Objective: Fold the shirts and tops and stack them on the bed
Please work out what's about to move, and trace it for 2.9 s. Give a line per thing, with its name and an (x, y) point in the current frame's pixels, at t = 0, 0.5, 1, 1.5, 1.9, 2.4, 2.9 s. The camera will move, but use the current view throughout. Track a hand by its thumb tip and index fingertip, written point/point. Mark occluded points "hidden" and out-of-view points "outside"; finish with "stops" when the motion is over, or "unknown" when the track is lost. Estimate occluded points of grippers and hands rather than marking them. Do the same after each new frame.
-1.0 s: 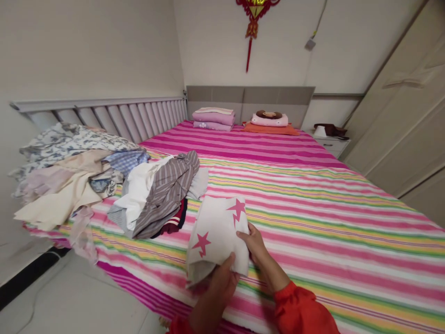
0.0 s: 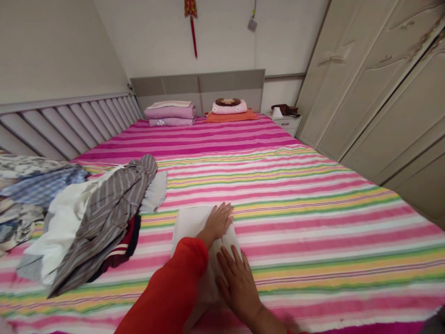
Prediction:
left hand: (231, 217)/(234, 208) (190, 211)/(192, 203) (213, 233)/(214, 221) (194, 221)/(193, 211) (184, 242)/(182, 229) (185, 263)/(183, 246) (199, 273)/(193, 253)
right hand: (221, 276)/(216, 254) (221, 275)/(216, 253) (205, 244)/(203, 228) (213, 220)/(212, 210) (230, 231)/(234, 219) (228, 253)/(229, 236) (222, 274)/(223, 250)

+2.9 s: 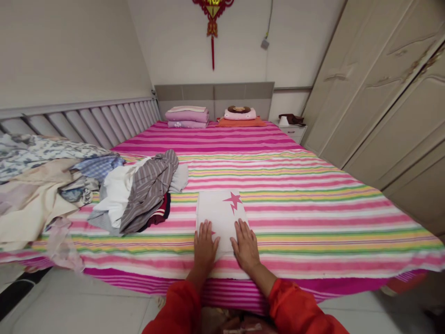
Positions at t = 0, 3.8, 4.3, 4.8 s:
light gray top with pink stars: (222, 222) (331, 206) (333, 210) (333, 210)
right hand: (233, 237)/(235, 222) (330, 192)/(335, 190) (291, 191)/(295, 184) (294, 198)/(301, 193)

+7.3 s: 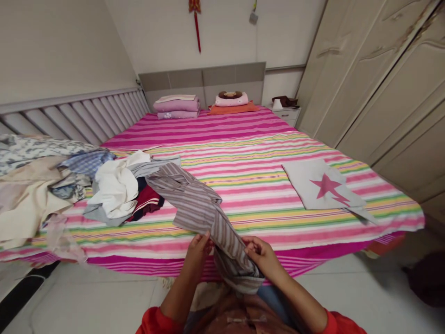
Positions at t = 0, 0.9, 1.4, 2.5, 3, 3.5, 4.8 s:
gray-brown striped button shirt: (205, 213) (213, 216) (213, 214) (212, 210) (204, 206) (211, 207) (208, 198)
left hand: (212, 229)/(207, 238) (241, 265)/(231, 237) (236, 257)/(228, 236) (213, 207)/(214, 206) (236, 229)/(239, 225) (234, 218)/(230, 215) (195, 193)/(198, 189)
right hand: (242, 247)/(241, 240) (242, 226)/(242, 231) (244, 223)/(244, 229) (266, 226)/(260, 216) (248, 225)/(246, 211) (249, 228)/(242, 220) (267, 208)/(264, 210)

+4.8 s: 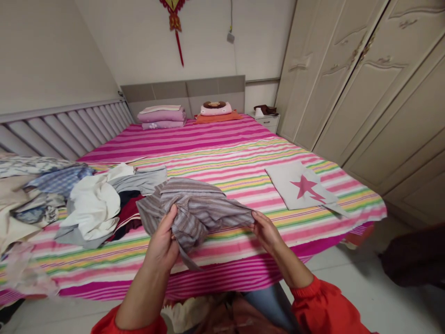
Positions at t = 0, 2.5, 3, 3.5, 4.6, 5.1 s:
gray-brown striped button shirt: (195, 209) hidden (185, 47) (207, 186) (203, 194) (201, 179)

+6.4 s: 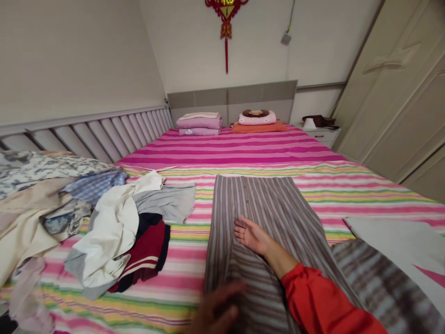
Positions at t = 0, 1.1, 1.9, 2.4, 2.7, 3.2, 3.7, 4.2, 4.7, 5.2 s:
gray-brown striped button shirt: (268, 255) (266, 245) stops
left hand: (233, 304)/(238, 284) (214, 263)/(215, 246) (215, 260)/(215, 246) (222, 270)/(224, 263) (221, 271)/(224, 265) (205, 263)/(206, 247) (200, 253)/(202, 240) (204, 252)/(206, 243) (232, 330)/(227, 297) (259, 310)/(268, 295)
right hand: (239, 215)/(235, 222) (232, 194)/(236, 187) (257, 254)/(255, 241) (217, 237)/(215, 221) (216, 201)/(216, 193) (216, 196)/(220, 189) (207, 245)/(212, 229) outside/(208, 308) outside/(291, 307) outside/(343, 322)

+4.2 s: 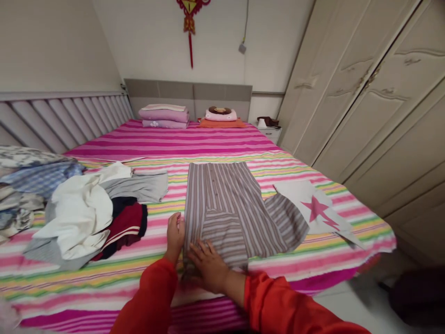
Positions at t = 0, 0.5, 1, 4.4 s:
left hand: (180, 219)/(181, 214) (203, 260)/(199, 243) (220, 242)/(227, 233) unknown
right hand: (187, 280)/(186, 253) (239, 250)/(240, 236) (266, 244)/(265, 234) (209, 176)/(211, 171)

